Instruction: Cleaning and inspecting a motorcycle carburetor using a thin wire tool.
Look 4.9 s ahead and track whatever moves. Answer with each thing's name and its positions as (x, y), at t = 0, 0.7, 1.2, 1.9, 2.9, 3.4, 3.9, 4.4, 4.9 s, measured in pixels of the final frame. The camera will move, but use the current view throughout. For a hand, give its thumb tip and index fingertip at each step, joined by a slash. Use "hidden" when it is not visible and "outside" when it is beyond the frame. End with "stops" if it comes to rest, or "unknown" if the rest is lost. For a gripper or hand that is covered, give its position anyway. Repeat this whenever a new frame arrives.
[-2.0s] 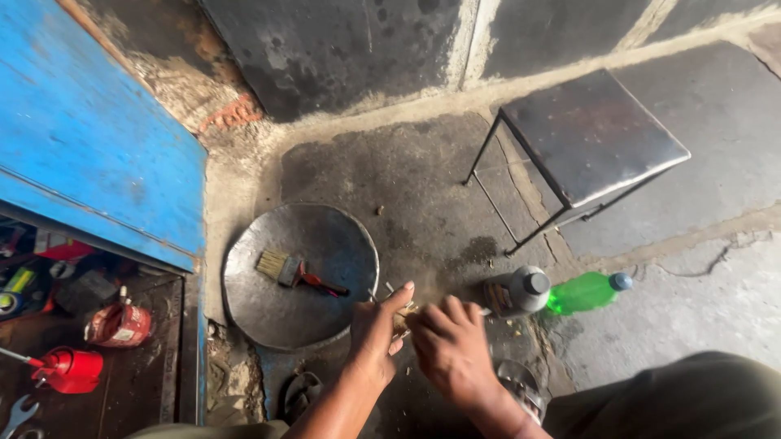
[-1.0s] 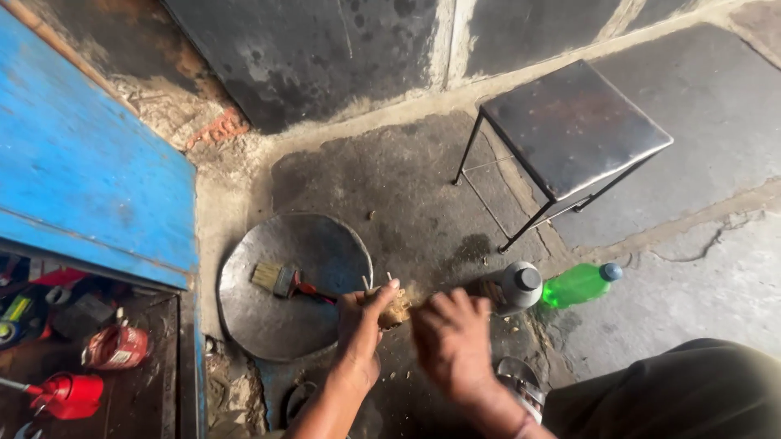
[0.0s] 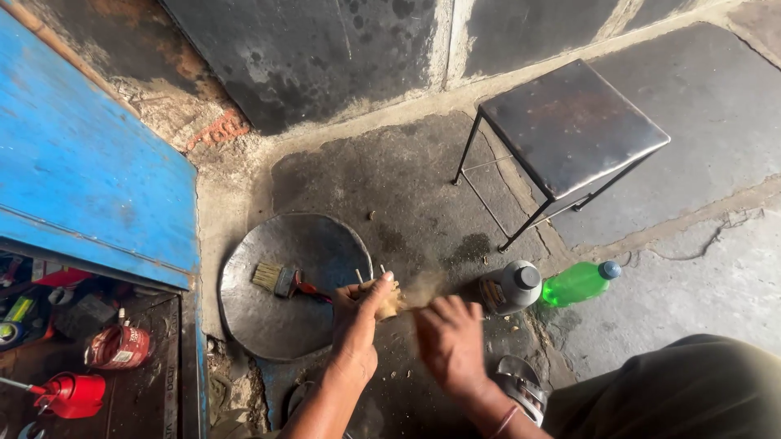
metal carburetor: (382, 299) (381, 295) (379, 291) (385, 306) (378, 299) (391, 285) (385, 276) (384, 285) (387, 289)
left hand: (388, 276)/(378, 286) (378, 273)/(369, 285) (373, 277)/(367, 275) (384, 284)/(369, 280) (383, 287)/(363, 281) (390, 289)/(383, 267) (390, 286)/(370, 266) (392, 287)/(374, 275) (387, 278)/(380, 280)
right hand: (420, 320)/(418, 315) (421, 316)/(415, 302) (431, 293)/(429, 285) (429, 311)/(423, 298) (433, 306)/(428, 297) (433, 318)/(429, 306) (427, 307)/(426, 298) (430, 312)/(429, 306) (431, 318)/(431, 313)

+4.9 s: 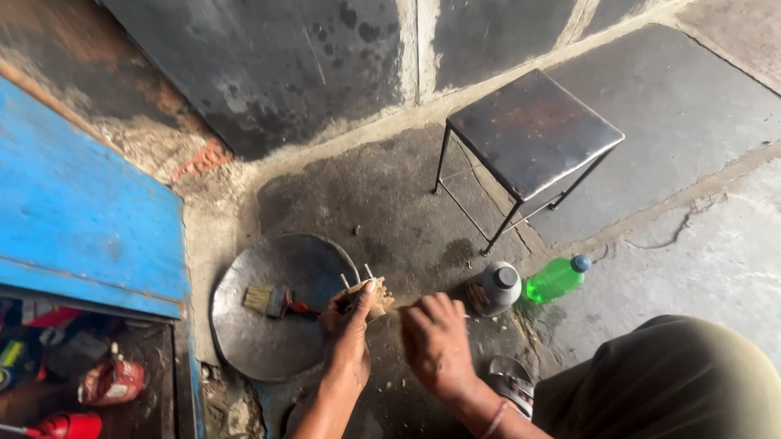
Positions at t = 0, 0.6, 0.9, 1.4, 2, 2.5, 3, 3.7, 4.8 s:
metal carburetor: (370, 299) (368, 315) (360, 306) (338, 310) (267, 307) (339, 309) (361, 323) (369, 324) (362, 323)
thin wire tool: (398, 309) (404, 336) (407, 347) hidden hidden (400, 338) (399, 334) (396, 329) (411, 316)
round metal pan: (284, 307) (284, 307) (284, 307) (285, 312) (269, 229) stops
red-handled paintbrush: (279, 302) (279, 302) (279, 302) (281, 312) (271, 226) stops
left hand: (368, 288)/(363, 291) (380, 295)/(366, 308) (377, 293)/(345, 299) (369, 310)/(324, 294) (265, 292)/(265, 298) (320, 297)/(335, 295) (356, 310)/(364, 310) (360, 306)/(368, 315) (360, 310)/(362, 310)
right hand: (411, 323)/(410, 317) (408, 334)/(404, 331) (405, 338)/(405, 335) (299, 388)/(296, 386) (343, 300)/(340, 295) (415, 339)/(413, 330) (407, 351)/(402, 340) (407, 346)/(402, 331) (411, 340)/(413, 334)

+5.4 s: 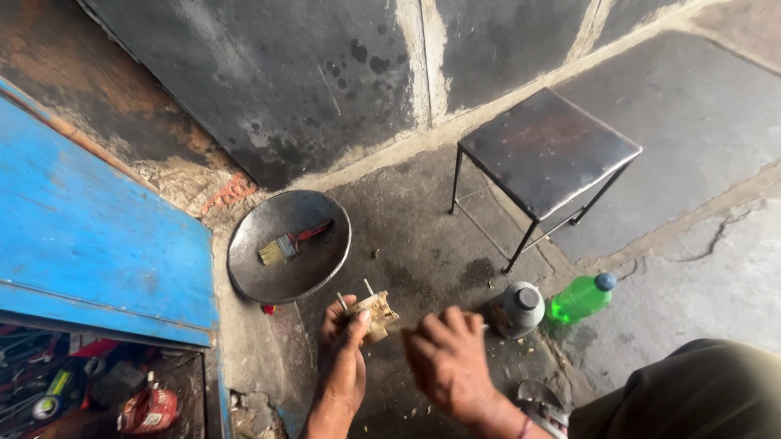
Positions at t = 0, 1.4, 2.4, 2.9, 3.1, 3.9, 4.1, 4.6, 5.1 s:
metal carburetor: (372, 316) (378, 330) (379, 330) (378, 335) (380, 330) (372, 322) (365, 321) (351, 314) (346, 312)
thin wire tool: (402, 329) (408, 331) (405, 321) (406, 328) (401, 324) hidden hidden hidden (434, 282)
left hand: (361, 317)/(356, 305) (370, 325)/(363, 321) (368, 319)/(374, 302) (371, 318)/(372, 312) (374, 316)/(373, 309) (396, 328)/(364, 303) (400, 337)/(353, 294) (377, 317)/(335, 295) (336, 310)/(327, 294)
right hand: (412, 349)/(408, 332) (410, 342)/(410, 337) (420, 331)/(415, 323) (421, 340)/(415, 328) (416, 338)/(411, 329) (425, 338)/(420, 328) (456, 304)/(455, 287) (451, 290)/(450, 287) (443, 280)/(441, 271)

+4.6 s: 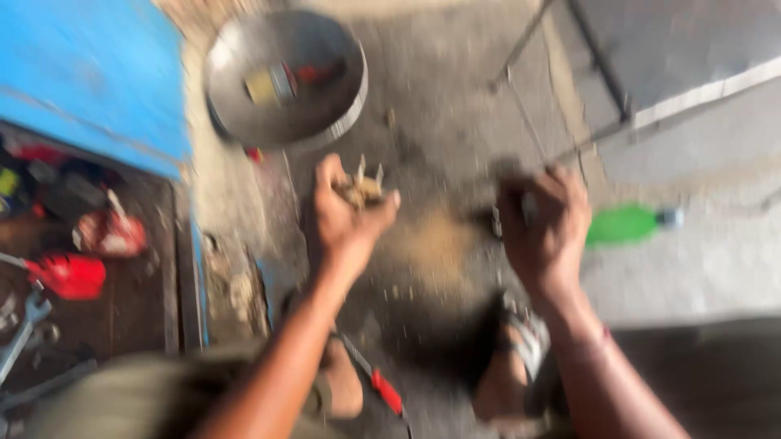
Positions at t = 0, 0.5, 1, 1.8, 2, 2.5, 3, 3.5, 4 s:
metal carburetor: (362, 191) (360, 190) (362, 186) (368, 188) (363, 186) (369, 192) (379, 192) (377, 194) (388, 198)
thin wire tool: hidden (489, 178) (406, 213) (413, 215) (413, 217) (417, 222) (414, 217) stops
left hand: (395, 203)/(346, 163) (349, 184)/(335, 159) (345, 182)/(343, 187) (363, 189)/(342, 187) (362, 188)/(338, 186) (364, 184)/(350, 175) (363, 183)/(354, 178) (357, 181)/(355, 181) (372, 189)/(363, 184)
right hand: (506, 193)/(508, 189) (502, 178)/(504, 166) (421, 222)/(423, 211) (418, 257)/(416, 236) (415, 269)/(416, 246) (431, 240)/(427, 225) (436, 239)/(429, 223) (433, 229)/(430, 214) (429, 237)/(426, 223)

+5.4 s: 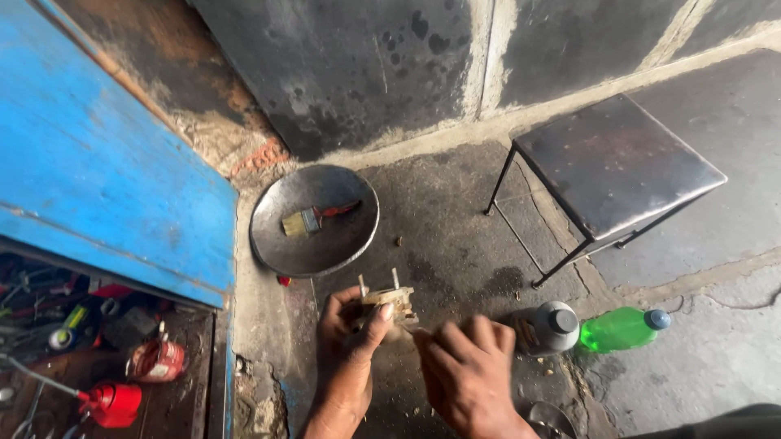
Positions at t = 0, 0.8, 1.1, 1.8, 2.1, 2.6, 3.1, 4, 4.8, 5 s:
metal carburetor: (386, 310) (390, 309) (387, 315) (396, 325) (379, 310) (355, 321) (373, 318) (388, 315) stops
thin wire tool: (409, 330) (420, 320) (414, 332) (424, 334) (447, 308) (448, 294) (399, 341) (419, 334) (430, 323) (432, 320)
left hand: (387, 310)/(371, 295) (390, 315)/(373, 301) (391, 317)/(374, 304) (410, 329)/(379, 304) (380, 324)/(351, 292) (349, 331)/(334, 295) (351, 309)/(351, 303) (387, 312)/(369, 309) (384, 316)/(370, 310) (379, 316)/(366, 305)
right hand: (426, 346)/(422, 337) (430, 339)/(423, 334) (426, 339)/(422, 333) (424, 350)/(425, 347) (459, 319)/(458, 311) (465, 304)/(461, 292) (419, 345)/(418, 335) (415, 347)/(420, 343) (423, 365)/(428, 351) (422, 373)/(425, 347)

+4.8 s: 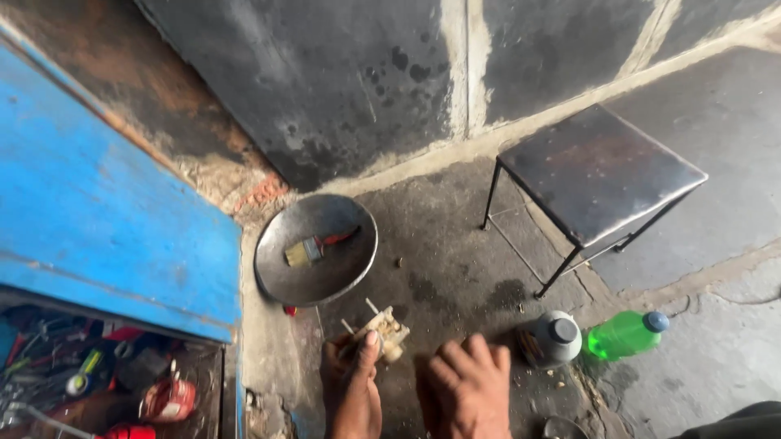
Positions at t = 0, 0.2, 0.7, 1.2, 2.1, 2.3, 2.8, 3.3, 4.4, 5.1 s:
metal carburetor: (382, 337) (381, 338) (374, 337) (381, 357) (379, 356) (382, 348) (380, 344) (367, 340) (389, 360) (387, 356)
thin wire tool: (417, 339) (419, 336) (425, 328) (405, 351) (413, 357) (409, 345) (404, 361) (410, 354) (411, 362) (416, 358)
left hand: (376, 335)/(363, 330) (371, 336)/(359, 326) (359, 334)/(353, 314) (366, 328)/(367, 338) (373, 339)/(368, 331) (370, 338)/(367, 326) (375, 342)/(368, 318) (362, 356)/(349, 310) (387, 348)/(379, 331) (382, 336)/(374, 335)
right hand: (416, 382)/(420, 368) (415, 391)/(417, 364) (442, 340)/(438, 326) (423, 373)/(414, 360) (436, 379)/(423, 358) (435, 374)/(422, 355) (421, 380)/(413, 364) (422, 380)/(417, 364) (432, 391)/(412, 369) (431, 373)/(418, 359)

